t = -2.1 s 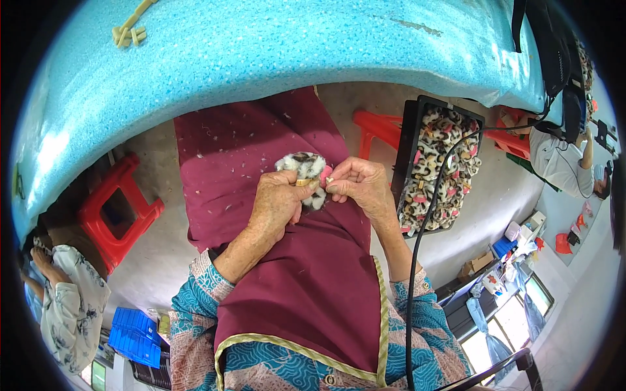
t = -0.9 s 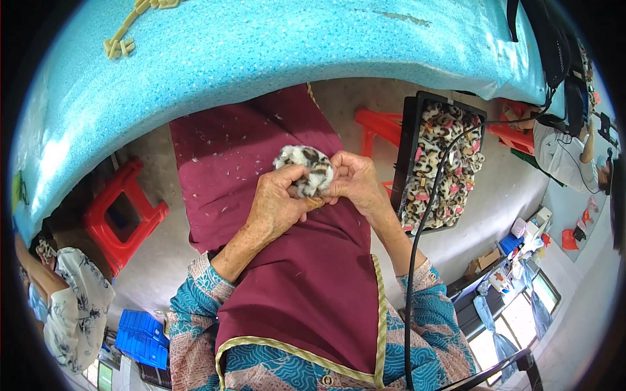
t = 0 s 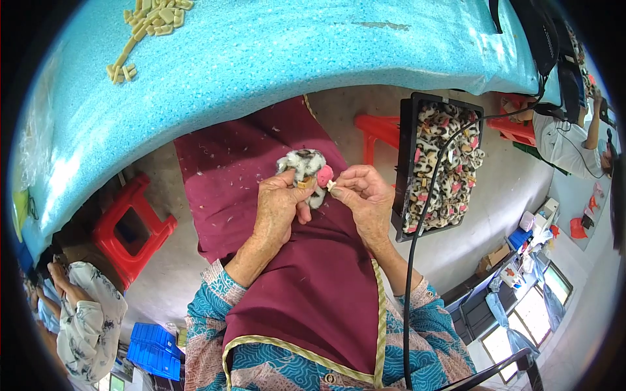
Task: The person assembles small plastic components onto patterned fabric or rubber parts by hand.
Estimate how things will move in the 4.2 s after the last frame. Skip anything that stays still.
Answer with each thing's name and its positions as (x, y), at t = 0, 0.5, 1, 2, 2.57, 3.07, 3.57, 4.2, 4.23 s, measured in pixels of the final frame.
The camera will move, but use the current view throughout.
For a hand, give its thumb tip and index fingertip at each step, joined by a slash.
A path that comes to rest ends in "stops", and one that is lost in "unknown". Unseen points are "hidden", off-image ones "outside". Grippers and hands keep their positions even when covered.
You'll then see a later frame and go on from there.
leopard-print plush piece with pink tab: (306, 171) (305, 173) (305, 173) (302, 170) (282, 290) (278, 335) (276, 331) (296, 319) (298, 321)
left hand: (313, 181)/(316, 179) (312, 180)/(316, 182) (313, 181)/(317, 181) (323, 188)/(313, 171) (264, 288)/(264, 278) (269, 330)/(265, 331) (261, 325)/(254, 331) (268, 320)/(262, 326) (269, 321)/(264, 327)
right hand: (334, 189)/(342, 176) (330, 181)/(335, 170) (329, 181)/(331, 173) (329, 187)/(326, 181) (286, 291)/(278, 275) (294, 337)/(293, 336) (292, 330)/(286, 329) (302, 302)/(287, 307) (304, 303)/(289, 309)

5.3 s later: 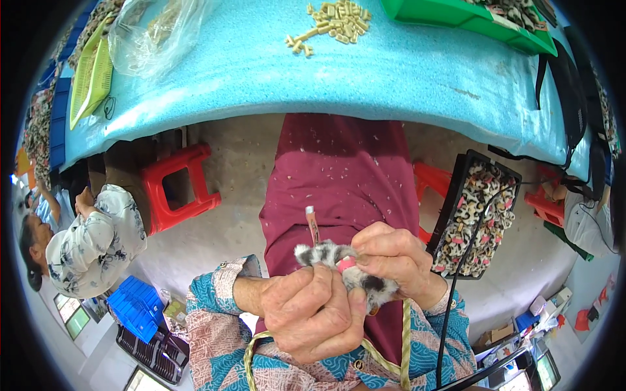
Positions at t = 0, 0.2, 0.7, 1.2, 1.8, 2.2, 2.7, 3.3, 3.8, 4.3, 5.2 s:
leopard-print plush piece with pink tab: (349, 271) (358, 237) (354, 222) (355, 202) (340, 189) (336, 189) (349, 206) (349, 197) (358, 198) (361, 208) (371, 223)
small beige plastic clip: hidden hidden hidden hidden hidden hidden (341, 209) (353, 201) (359, 207) (365, 213) (379, 230)
left hand: (350, 293)/(354, 292) (358, 267)/(367, 257) (324, 228)/(337, 221) (354, 209)/(336, 190) (339, 180)/(339, 167) (337, 193)/(345, 179) (335, 203)/(353, 192) (350, 196)/(355, 187) (360, 202)/(364, 192) (358, 201)/(366, 198) (350, 220)/(347, 209)
right hand: (347, 288)/(360, 260) (354, 257)/(372, 226) (351, 219)/(365, 207) (357, 205)/(360, 188) (350, 188)/(346, 177) (390, 175)/(381, 159) (368, 182)/(364, 188) (365, 204)/(368, 193) (365, 211)/(372, 198) (371, 215)/(378, 204) (389, 227)/(404, 211)

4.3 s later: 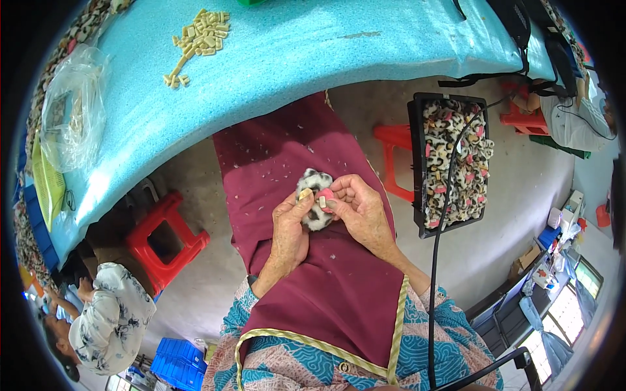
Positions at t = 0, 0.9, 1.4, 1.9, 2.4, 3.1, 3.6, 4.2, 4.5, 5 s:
leopard-print plush piece with pink tab: (316, 198) (331, 210) (328, 206) (333, 221) (477, 208) hidden hidden hidden hidden hidden
small beige plastic clip: (322, 202) (340, 214) (339, 212) (343, 228) hidden hidden hidden hidden hidden hidden
left hand: (310, 193)/(319, 186) (312, 215)/(303, 205) (311, 211)/(310, 174) (334, 193)/(333, 197) (309, 166)/(308, 175) (304, 159)/(305, 169) (281, 163)/(284, 173) (269, 158)/(271, 167) (285, 142)/(287, 151) (243, 123)/(240, 100)
right hand: (328, 202)/(332, 188) (349, 208)/(359, 185) (347, 208)/(356, 190) (350, 222)/(359, 199) (482, 213)/(488, 211) (365, 156)/(372, 151) unknown

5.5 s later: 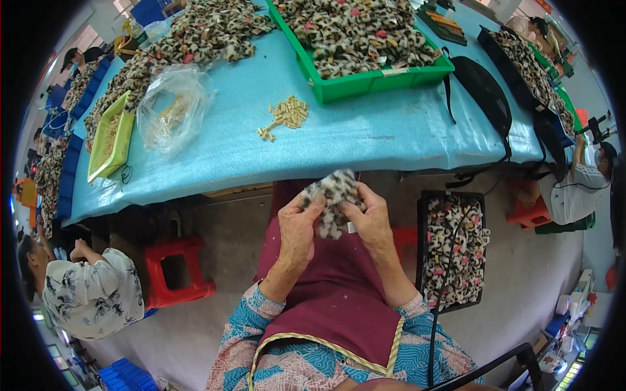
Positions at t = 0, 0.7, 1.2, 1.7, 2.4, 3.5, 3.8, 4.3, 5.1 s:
leopard-print plush piece with pink tab: (334, 200) (319, 231) (315, 232) (308, 244) (313, 242) (324, 265) (321, 271) (318, 267) (316, 259)
left hand: (321, 195)/(324, 187) (298, 232)/(302, 227) (299, 233)/(300, 229) (290, 237)/(303, 235) (316, 255)/(316, 245) (321, 259)/(317, 265) (315, 249)/(313, 254) (329, 276)/(314, 251) (320, 276)/(324, 259)
right hand: (342, 201)/(340, 186) (343, 233)/(339, 233) (339, 217)/(326, 212) (311, 242)/(313, 232) (323, 249)/(325, 246) (321, 282)/(325, 279) (326, 273)/(332, 277) (334, 267)/(335, 271) (328, 263)/(331, 269)

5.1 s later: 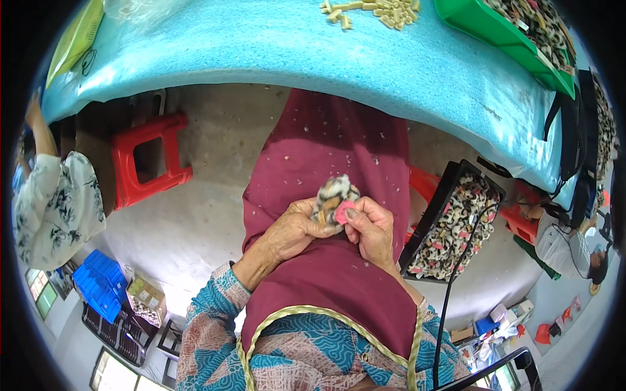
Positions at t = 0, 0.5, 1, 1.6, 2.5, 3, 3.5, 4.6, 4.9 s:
leopard-print plush piece with pink tab: (335, 202) (330, 196) (328, 212) (313, 195) (301, 175) (318, 178) (353, 170) (364, 177) (366, 177)
small beige plastic clip: hidden hidden hidden hidden (420, 38) (430, 133) (375, 169) (389, 189) (386, 185)
left hand: (335, 229)/(344, 205) (330, 202)/(336, 198) (330, 207)/(339, 205) (315, 187)/(324, 186) (294, 165)/(302, 162) (315, 169)/(325, 164) (352, 170)/(360, 161) (370, 179)/(373, 177) (378, 179)/(380, 179)
right hand: (347, 213)/(348, 220) (340, 213)/(339, 213) (345, 178)/(337, 175) (323, 164)/(322, 158) (420, 40)/(424, 37) (434, 135)/(434, 123) (380, 180)/(383, 175) (389, 193)/(392, 183) (389, 189)/(390, 181)

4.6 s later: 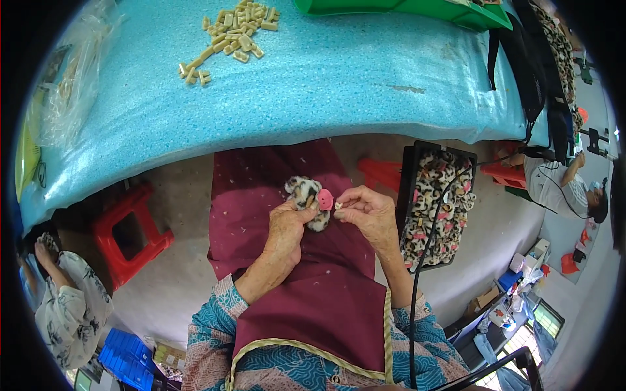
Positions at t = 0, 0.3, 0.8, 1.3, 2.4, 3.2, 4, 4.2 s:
leopard-print plush piece with pink tab: (310, 201) (312, 201) (314, 202) (315, 200) (313, 181) (293, 282) (284, 333) (284, 334)
left hand: (317, 202)/(320, 198) (324, 199)/(327, 198) (323, 203)/(322, 207) (328, 208)/(328, 205) (331, 200)/(324, 188) (289, 283)/(286, 270) (269, 335)/(267, 331) (268, 338)/(267, 335)
right hand: (339, 210)/(340, 198) (338, 205)/(337, 196) (340, 202)/(340, 196) (337, 202)/(338, 196) (330, 195)/(332, 192) (296, 278)/(284, 265) (295, 317)/(280, 324) (291, 319)/(278, 326)

